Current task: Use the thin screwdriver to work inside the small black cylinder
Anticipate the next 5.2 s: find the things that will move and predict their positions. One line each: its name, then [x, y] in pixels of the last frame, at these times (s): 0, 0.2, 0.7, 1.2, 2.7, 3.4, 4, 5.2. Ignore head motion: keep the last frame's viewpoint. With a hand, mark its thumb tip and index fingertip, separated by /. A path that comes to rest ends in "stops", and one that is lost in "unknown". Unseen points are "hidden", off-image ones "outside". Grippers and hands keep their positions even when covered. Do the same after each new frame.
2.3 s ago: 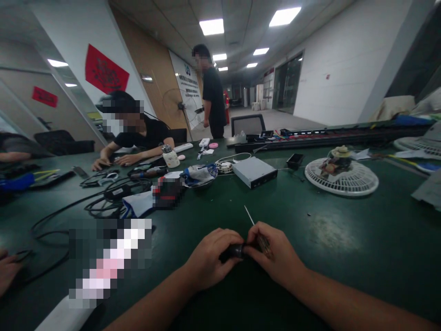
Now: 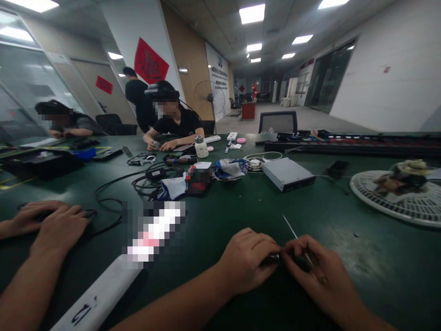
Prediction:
thin screwdriver with amber handle: [305, 251] [301, 249] [301, 248] [304, 246] [301, 261] [291, 249] [303, 245] [307, 244]
small black cylinder: [271, 259] [268, 256] [270, 257] [269, 253] [262, 246] [257, 236] [263, 240] [269, 253]
left hand: [276, 261]/[280, 253] [273, 258]/[278, 250] [277, 263]/[282, 253] [276, 263]/[281, 250] [260, 247]/[270, 242] [259, 239]/[266, 227] [267, 249]/[270, 231] [275, 264]/[280, 249]
right hand: [285, 256]/[296, 261] [285, 260]/[295, 260] [287, 260]/[295, 260] [289, 255]/[301, 256] [296, 254]/[286, 268] [285, 257]/[280, 256] [284, 256]/[295, 258] [287, 251]/[300, 254]

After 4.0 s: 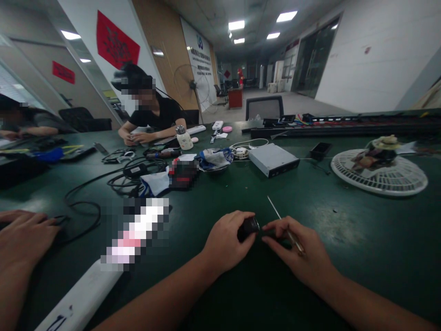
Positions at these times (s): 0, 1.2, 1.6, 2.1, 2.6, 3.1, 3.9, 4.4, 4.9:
thin screwdriver with amber handle: [286, 227] [290, 226] [289, 226] [293, 236] [286, 239] [285, 237] [289, 226] [280, 227] [286, 239]
small black cylinder: [249, 227] [254, 239] [255, 240] [244, 225] [246, 229] [247, 230] [249, 228] [252, 241] [245, 227]
left hand: [253, 235]/[256, 217] [261, 249]/[265, 234] [261, 250]/[267, 235] [247, 229]/[252, 219] [249, 233]/[255, 226] [246, 231]/[255, 225] [249, 234]/[256, 224] [258, 246]/[268, 237] [246, 230]/[251, 221]
right hand: [269, 239]/[278, 241] [272, 235]/[283, 236] [271, 239]/[283, 239] [294, 230]/[274, 234] [277, 231]/[268, 244] [279, 224]/[274, 243] [271, 237]/[278, 240] [267, 239]/[268, 236] [283, 229]/[274, 238]

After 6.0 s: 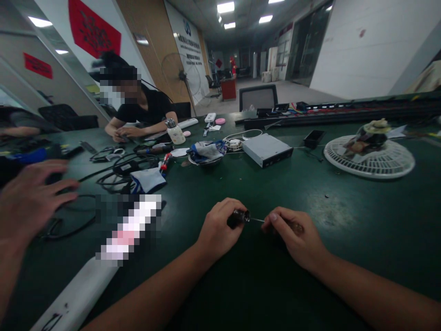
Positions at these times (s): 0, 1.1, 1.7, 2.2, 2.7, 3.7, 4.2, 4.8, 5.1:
thin screwdriver with amber handle: [276, 224] [270, 219] [282, 210] [281, 211] [280, 213] [278, 230] [277, 226] [283, 214] [268, 222]
small black cylinder: [238, 218] [240, 214] [246, 224] [245, 225] [246, 226] [238, 217] [240, 220] [236, 215] [233, 207]
small round insert cap: hidden [256, 226] [258, 220] [257, 222] hidden hidden hidden [263, 233] [261, 228]
left hand: [241, 220]/[247, 214] [241, 221]/[248, 208] [252, 233]/[256, 215] [253, 232]/[256, 218] [254, 232]/[257, 220] [239, 220]/[246, 213] [241, 221]/[250, 213] [234, 215]/[247, 205] [236, 212]/[238, 193]
right hand: [271, 214]/[266, 228] [261, 232]/[264, 230] [263, 220]/[277, 219] [263, 228]/[278, 225] [265, 225]/[275, 225] [271, 221]/[260, 234] [271, 218]/[262, 232] [273, 213]/[270, 223] [258, 236]/[260, 232]

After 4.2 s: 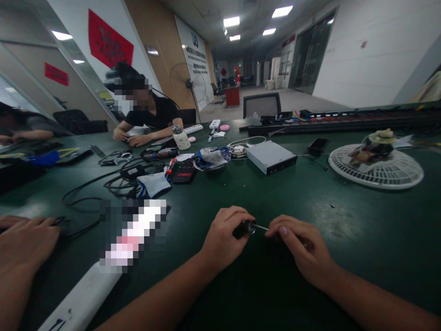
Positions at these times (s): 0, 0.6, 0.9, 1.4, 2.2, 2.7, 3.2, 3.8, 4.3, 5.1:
thin screwdriver with amber handle: [283, 235] [289, 223] [273, 231] [284, 221] [284, 223] [282, 232] [282, 235] [283, 238] [269, 233] [287, 221]
small black cylinder: [245, 228] [241, 222] [238, 214] [251, 227] [253, 237] [240, 220] [244, 227] [243, 226] [238, 214] [250, 221]
small round insert cap: hidden [268, 242] [267, 237] [264, 228] hidden hidden hidden hidden [257, 241] [268, 227]
left hand: [245, 229]/[255, 221] [238, 223]/[251, 213] [240, 219]/[242, 200] [253, 233]/[255, 212] [261, 246]/[264, 230] [243, 224]/[245, 213] [245, 229]/[252, 223] [242, 226]/[254, 220] [240, 218]/[244, 204] [252, 229]/[256, 213]
right hand: [277, 228]/[268, 241] [279, 222]/[276, 232] [263, 245]/[265, 241] [271, 233]/[278, 235] [269, 235]/[277, 238] [291, 226]/[269, 230] [278, 228]/[269, 242] [274, 230]/[275, 246] [265, 245]/[263, 244] [267, 233]/[280, 233]

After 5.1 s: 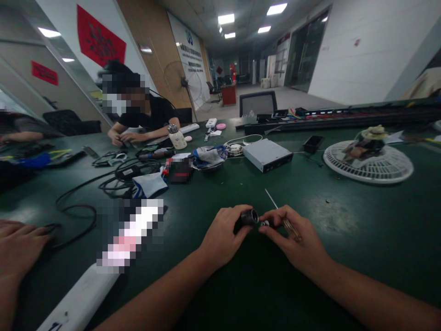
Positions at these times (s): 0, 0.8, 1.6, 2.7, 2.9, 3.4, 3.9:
small black cylinder: [247, 218] [248, 225] [249, 225] [249, 230] [250, 233] [245, 224] [178, 198]
left hand: [249, 226]/[252, 211] [253, 233]/[249, 217] [252, 233]/[249, 221] [254, 238]/[259, 223] [256, 242]/[260, 229] [243, 228]/[247, 220] [181, 202]/[176, 197]

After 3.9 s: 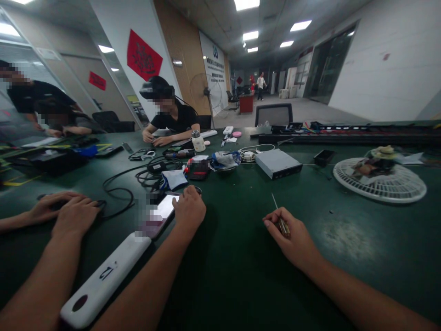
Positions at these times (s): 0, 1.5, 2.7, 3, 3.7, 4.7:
thin screwdriver with amber handle: [280, 217] [274, 219] [266, 220] [273, 217] [280, 213] [283, 210]
small black cylinder: [198, 191] [247, 213] [240, 210] [246, 222] [253, 230] [251, 221]
left hand: [200, 195]/[196, 191] [246, 214]/[249, 209] [244, 212]/[240, 207] [250, 221]/[245, 220] [255, 238]/[259, 227] [252, 226]/[257, 217]
right hand: [267, 222]/[273, 225] [279, 219]/[271, 223] [259, 235]/[262, 238] [264, 234]/[268, 233] [263, 231]/[276, 230] [273, 217]/[267, 211]

